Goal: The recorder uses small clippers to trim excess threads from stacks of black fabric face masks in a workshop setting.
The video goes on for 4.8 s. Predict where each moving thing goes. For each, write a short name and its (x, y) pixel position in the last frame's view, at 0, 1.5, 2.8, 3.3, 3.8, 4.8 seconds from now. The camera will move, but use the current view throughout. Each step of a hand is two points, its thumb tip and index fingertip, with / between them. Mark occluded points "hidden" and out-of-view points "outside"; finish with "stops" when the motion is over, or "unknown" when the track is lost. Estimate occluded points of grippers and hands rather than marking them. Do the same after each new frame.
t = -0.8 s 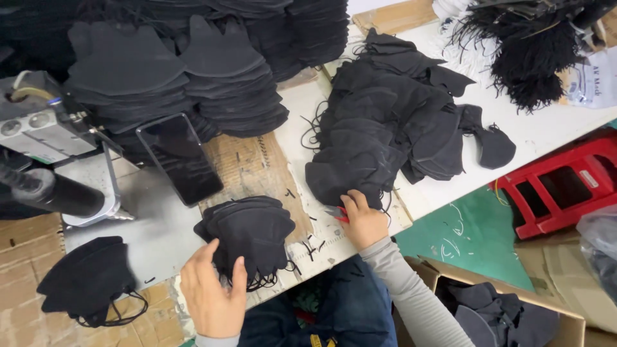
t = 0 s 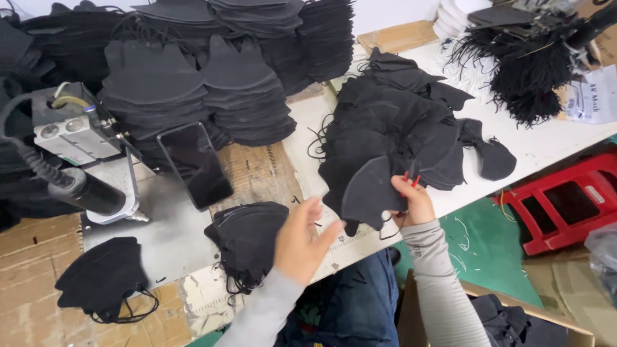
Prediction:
red thread clippers: (412, 176) (333, 269) (400, 192) (396, 242) (346, 262) (338, 284)
black fabric face mask: (370, 191) (282, 284) (242, 236) stops
black fabric face mask: hidden (349, 195) (355, 186) (336, 200) (337, 216) (313, 240)
left hand: (335, 226)/(319, 202) (306, 246)/(311, 245) (318, 242)/(311, 211) (322, 224)/(328, 221) (327, 238)/(331, 238) (294, 249)/(305, 231)
right hand: (396, 179)/(395, 178) (317, 277)/(322, 278) (383, 193)/(392, 196) (404, 248)/(389, 230) (344, 272)/(346, 247) (347, 290)/(347, 267)

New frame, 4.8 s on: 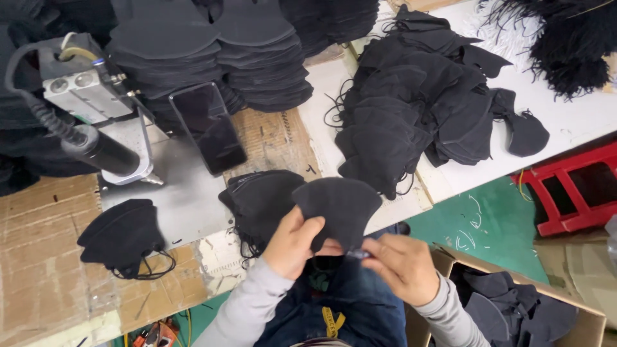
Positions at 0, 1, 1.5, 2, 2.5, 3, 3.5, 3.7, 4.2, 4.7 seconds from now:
red thread clippers: (361, 254) (394, 218) (397, 163) (408, 186) (404, 152) (398, 165) (344, 175) (354, 178) stops
black fabric face mask: (337, 208) (350, 215) (282, 200) (264, 190) hidden hidden hidden hidden hidden hidden
black fabric face mask: hidden (374, 160) (373, 165) (339, 209) (285, 202) hidden hidden hidden hidden hidden
black fabric face mask: hidden hidden hidden (374, 150) (380, 154) (328, 189) (285, 201) (287, 202) hidden hidden
stack of black face masks: (260, 207) (260, 207) (260, 207) (260, 207) (260, 207) (260, 207) (278, 208) (280, 208) (278, 204) (279, 222)
left hand: (316, 218)/(327, 201) (334, 212)/(326, 191) (269, 204)/(235, 171) (321, 206)/(313, 172) (274, 208)/(255, 170) (312, 189)/(305, 153) (274, 207)/(268, 165) (273, 211)/(268, 175) (271, 243)/(252, 182) (296, 235)/(277, 201)
right hand: (368, 260)/(370, 237) (378, 240)/(372, 234) (385, 173)/(398, 157) (389, 196)/(392, 190) (393, 161)/(406, 156) (383, 180)/(382, 166) (345, 195)/(351, 178) (332, 218)/(341, 193) (300, 236)/(300, 195) (297, 235)/(304, 190)

